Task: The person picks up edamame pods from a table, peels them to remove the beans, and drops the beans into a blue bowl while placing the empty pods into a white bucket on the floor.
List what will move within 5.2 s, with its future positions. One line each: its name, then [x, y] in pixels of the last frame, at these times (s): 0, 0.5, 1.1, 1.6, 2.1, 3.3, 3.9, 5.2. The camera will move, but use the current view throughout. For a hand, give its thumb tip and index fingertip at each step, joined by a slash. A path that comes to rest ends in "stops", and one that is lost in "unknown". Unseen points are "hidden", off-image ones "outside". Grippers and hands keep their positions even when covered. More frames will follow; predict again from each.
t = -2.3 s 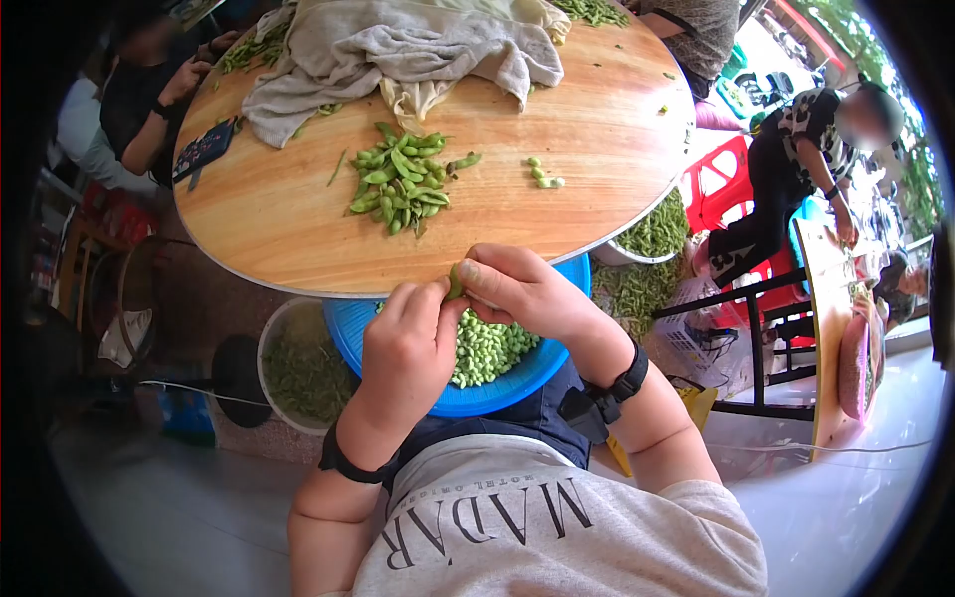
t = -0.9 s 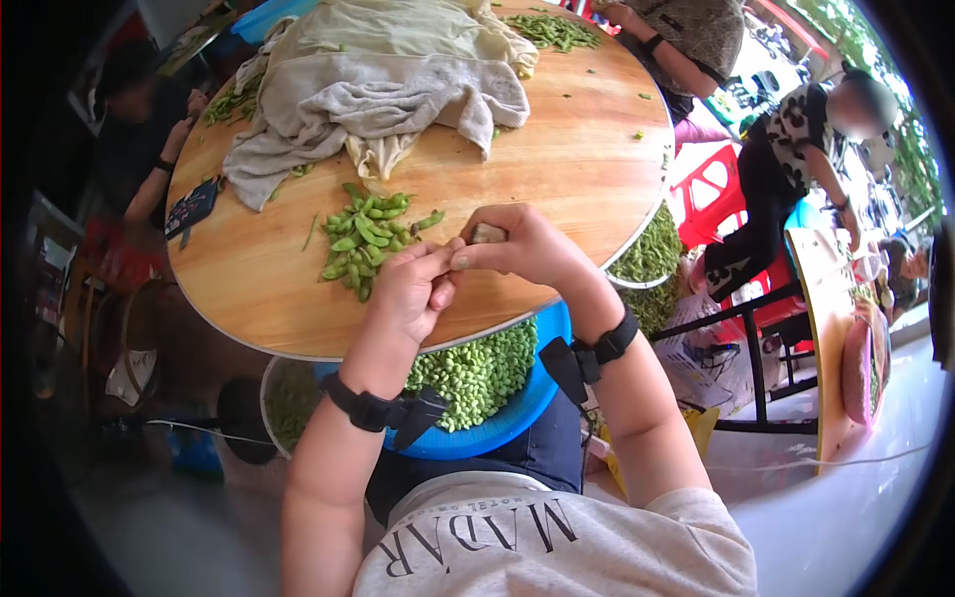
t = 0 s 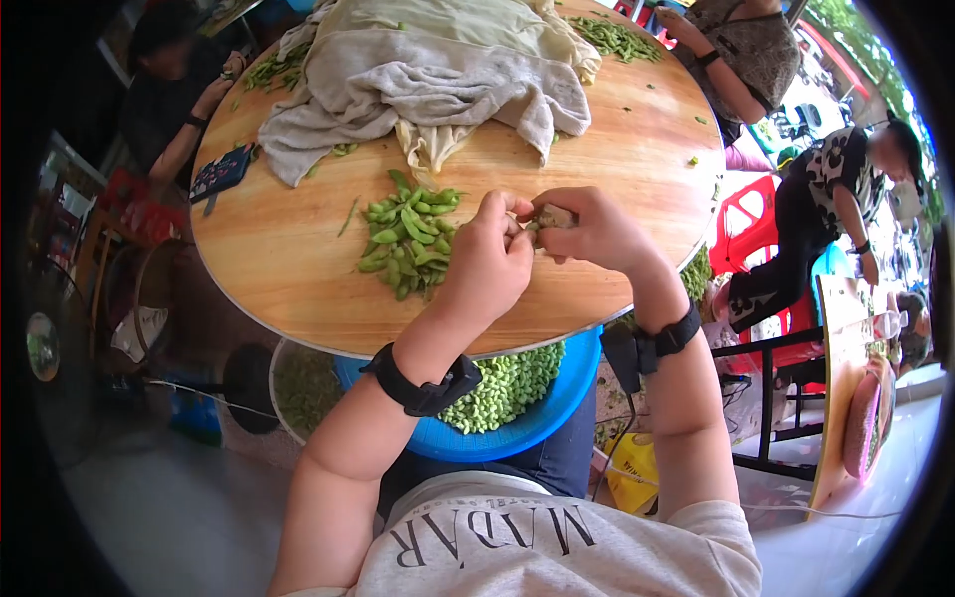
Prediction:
green edamame pod: [528, 228] [519, 226] [456, 242] hidden hidden hidden hidden hidden
green edamame pod: hidden hidden hidden hidden [403, 273] [496, 284] [516, 291] [520, 252]
left hand: [521, 234]/[521, 213] [515, 236]/[509, 212] [428, 256]/[435, 237] [256, 372]/[256, 356] [412, 297]/[423, 269] [489, 300]/[489, 289] [511, 307]/[506, 288] [520, 254]/[528, 267]
right hand: [541, 238]/[536, 228] [535, 228]/[535, 226] [551, 214]/[564, 212] [386, 224]/[392, 212] [451, 292]/[447, 302] [513, 268]/[516, 307] [537, 275]/[532, 313] [534, 254]/[538, 234]

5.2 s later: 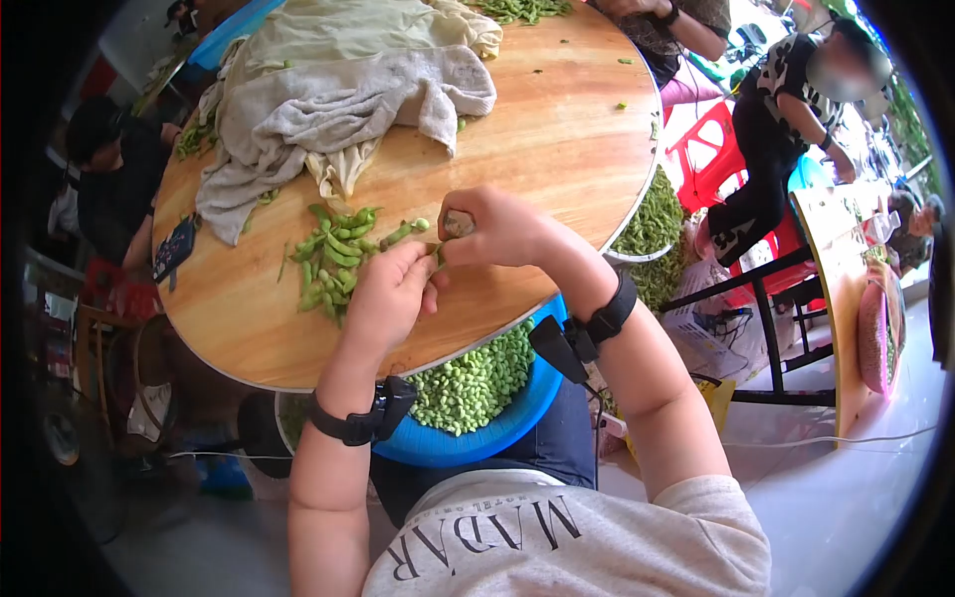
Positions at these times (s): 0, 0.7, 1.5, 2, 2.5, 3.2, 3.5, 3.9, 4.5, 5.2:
green edamame pod: [434, 255] [408, 200] [403, 351] [386, 364] [412, 434] [427, 397] [428, 409] [425, 393] [418, 412] [334, 428]
left hand: [433, 258]/[446, 268] [399, 214]/[406, 214] [393, 371]/[401, 368] [379, 381]/[390, 383] [406, 441]/[411, 451] [426, 405]/[430, 410] [427, 403]/[434, 415] [412, 403]/[417, 389] [418, 420]/[415, 411] [341, 434]/[337, 422]
right hand: [448, 253]/[452, 231] [473, 180]/[473, 174] [438, 354]/[436, 344] [426, 366]/[426, 355] [424, 449]/[424, 423] [438, 408]/[439, 393] [436, 411]/[433, 394] [439, 388]/[444, 391] [420, 402]/[427, 420] [409, 356]/[400, 341]

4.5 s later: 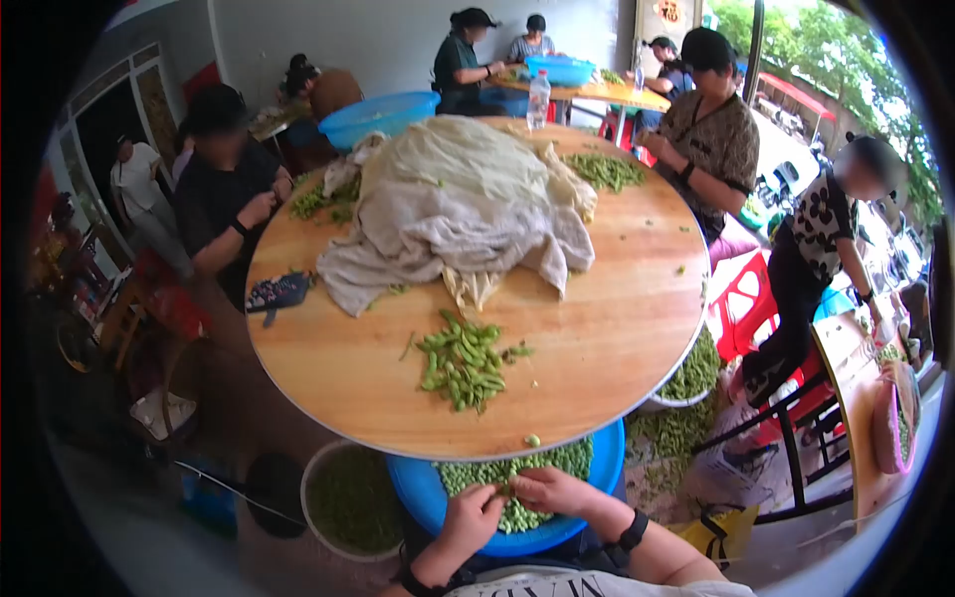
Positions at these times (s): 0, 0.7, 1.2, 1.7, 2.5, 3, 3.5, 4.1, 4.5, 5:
green edamame pod: [504, 490] [446, 482] [385, 367] [402, 191] [403, 198] [424, 406] [393, 408] [435, 393] [490, 470] [441, 357]
left hand: [503, 497]/[501, 490] [453, 487]/[449, 478] [380, 371]/[388, 378] [399, 189]/[405, 195] [401, 200]/[405, 208] [416, 412]/[422, 412] [382, 421]/[397, 409] [436, 408]/[437, 390] [491, 474]/[488, 457] [443, 363]/[440, 355]
right hand: [512, 480]/[509, 499] [564, 416]/[550, 410] [553, 239]/[559, 253] [531, 193]/[534, 193] [509, 194]/[516, 203] [565, 410]/[551, 399] [548, 198]/[546, 208] [496, 345]/[495, 348] [511, 468]/[508, 464] [471, 334]/[472, 341]

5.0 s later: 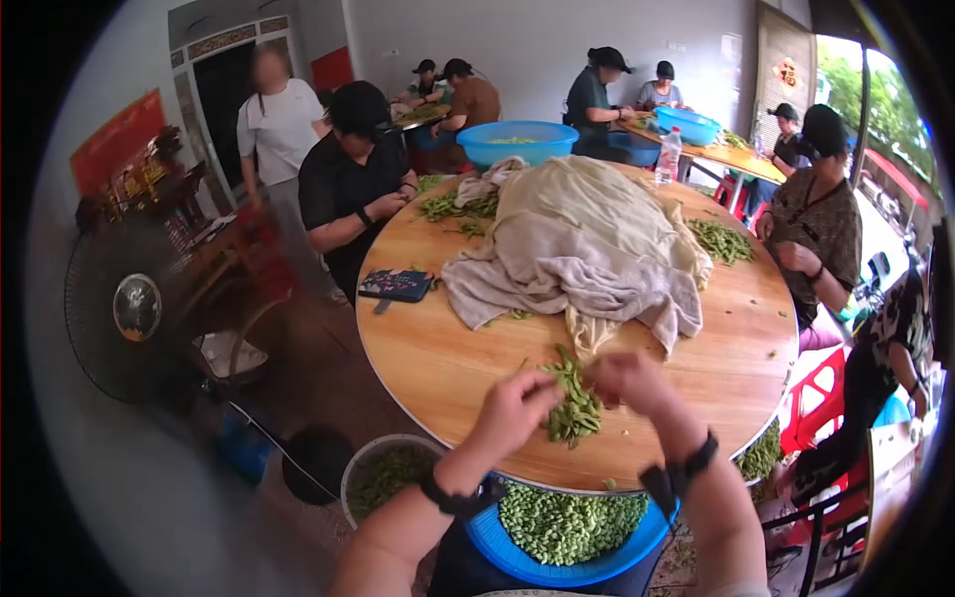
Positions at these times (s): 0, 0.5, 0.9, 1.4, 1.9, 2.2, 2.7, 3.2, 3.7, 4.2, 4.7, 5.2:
green edamame pod: [558, 388] [574, 527] [581, 536] [567, 540] [547, 531] [520, 524] hidden hidden hidden hidden hidden hidden
small green pod piece: hidden hidden hidden hidden hidden hidden hidden [545, 410] [414, 469] hidden hidden hidden
green edamame pod: hidden hidden hidden hidden hidden hidden hidden hidden hidden [565, 459] [585, 512] [574, 527]
left hand: [560, 395]/[556, 387] [570, 539]/[570, 523] [565, 553]/[570, 537] [560, 534]/[559, 534] [547, 534]/[548, 534] [512, 527]/[515, 522] [500, 454]/[497, 442] [542, 416]/[541, 416] [417, 466]/[416, 450] [564, 458]/[573, 451] [582, 521]/[584, 507] [571, 529]/[574, 529]
right hand: [590, 374]/[588, 380] [581, 528]/[574, 531] [581, 542]/[574, 546] [575, 540]/[571, 548] [557, 542]/[565, 531] [565, 540]/[565, 527] [595, 525]/[590, 512] [618, 495]/[617, 487] [578, 441]/[592, 440] [580, 470]/[579, 476] [599, 498]/[580, 518] [580, 522]/[575, 538]

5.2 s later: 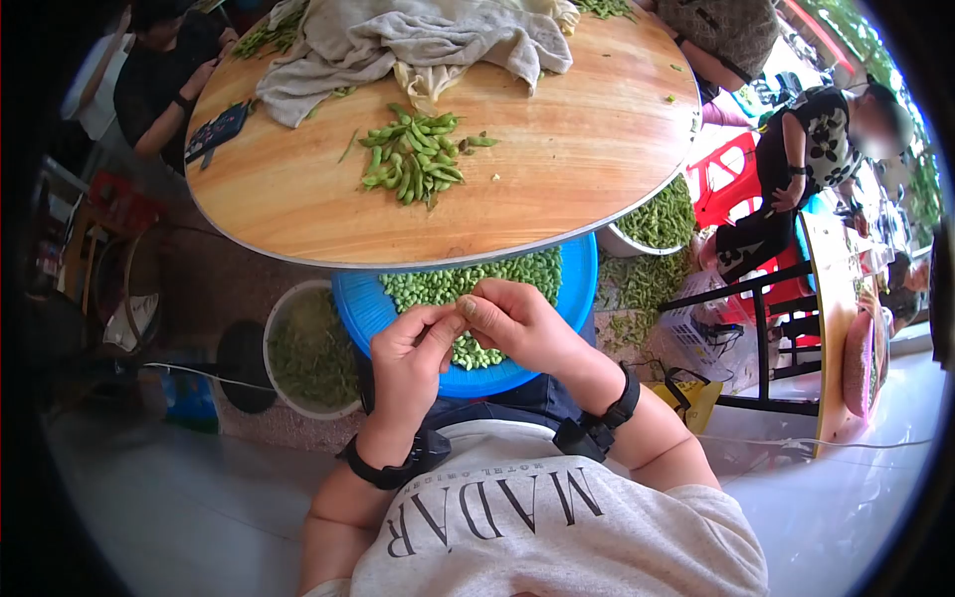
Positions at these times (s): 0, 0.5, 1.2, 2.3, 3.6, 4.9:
green edamame pod: [460, 310] [451, 332] [448, 346] hidden hidden hidden
left hand: [458, 315]/[463, 314] [438, 313]/[449, 324] [442, 329]/[449, 333] [325, 335]/[316, 324] [459, 323]/[450, 305] [444, 296]/[454, 306]
right hand: [462, 302]/[468, 327] [466, 327]/[473, 340] [452, 342]/[457, 329] [446, 208]/[460, 206] [464, 279]/[461, 314] [468, 308]/[473, 299]

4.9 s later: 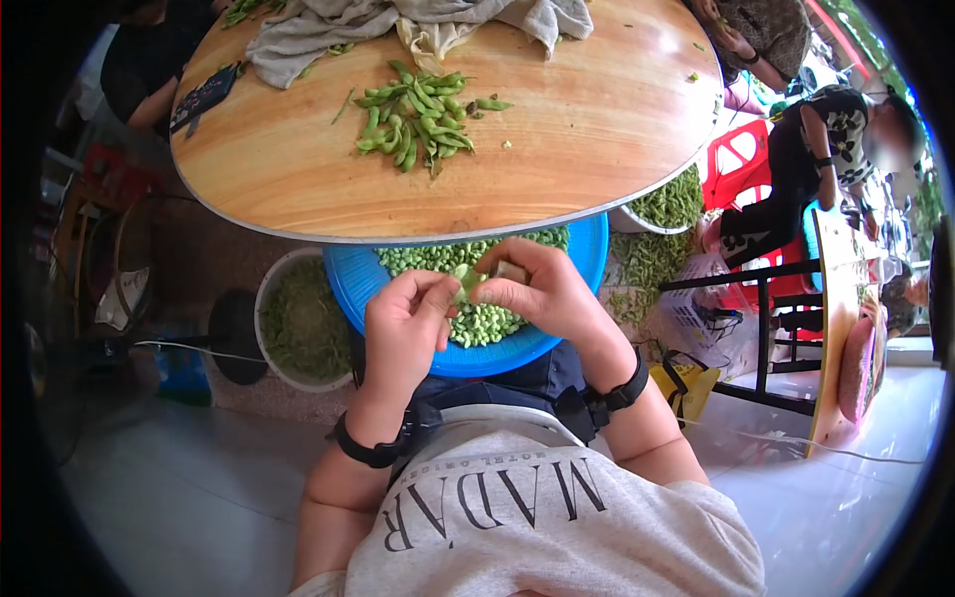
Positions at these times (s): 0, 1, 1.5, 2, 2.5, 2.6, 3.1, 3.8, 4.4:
green edamame pod: hidden hidden hidden [460, 143] [493, 235] [496, 241] [484, 256] [470, 296] [335, 308]
left hand: [446, 276]/[456, 288] [460, 295]/[451, 275] [291, 303]/[288, 289] [452, 178]/[444, 148] [492, 259]/[486, 240] [494, 264]/[489, 245] [483, 271]/[483, 258] [457, 293]/[467, 307] [337, 321]/[333, 311]
right hand: [473, 291]/[478, 281] [474, 301]/[477, 293] [430, 120]/[457, 115] [477, 116]/[468, 128] [513, 211]/[498, 256] [514, 220]/[501, 262] [500, 244]/[492, 273] [471, 321]/[476, 285] [498, 254]/[505, 236]

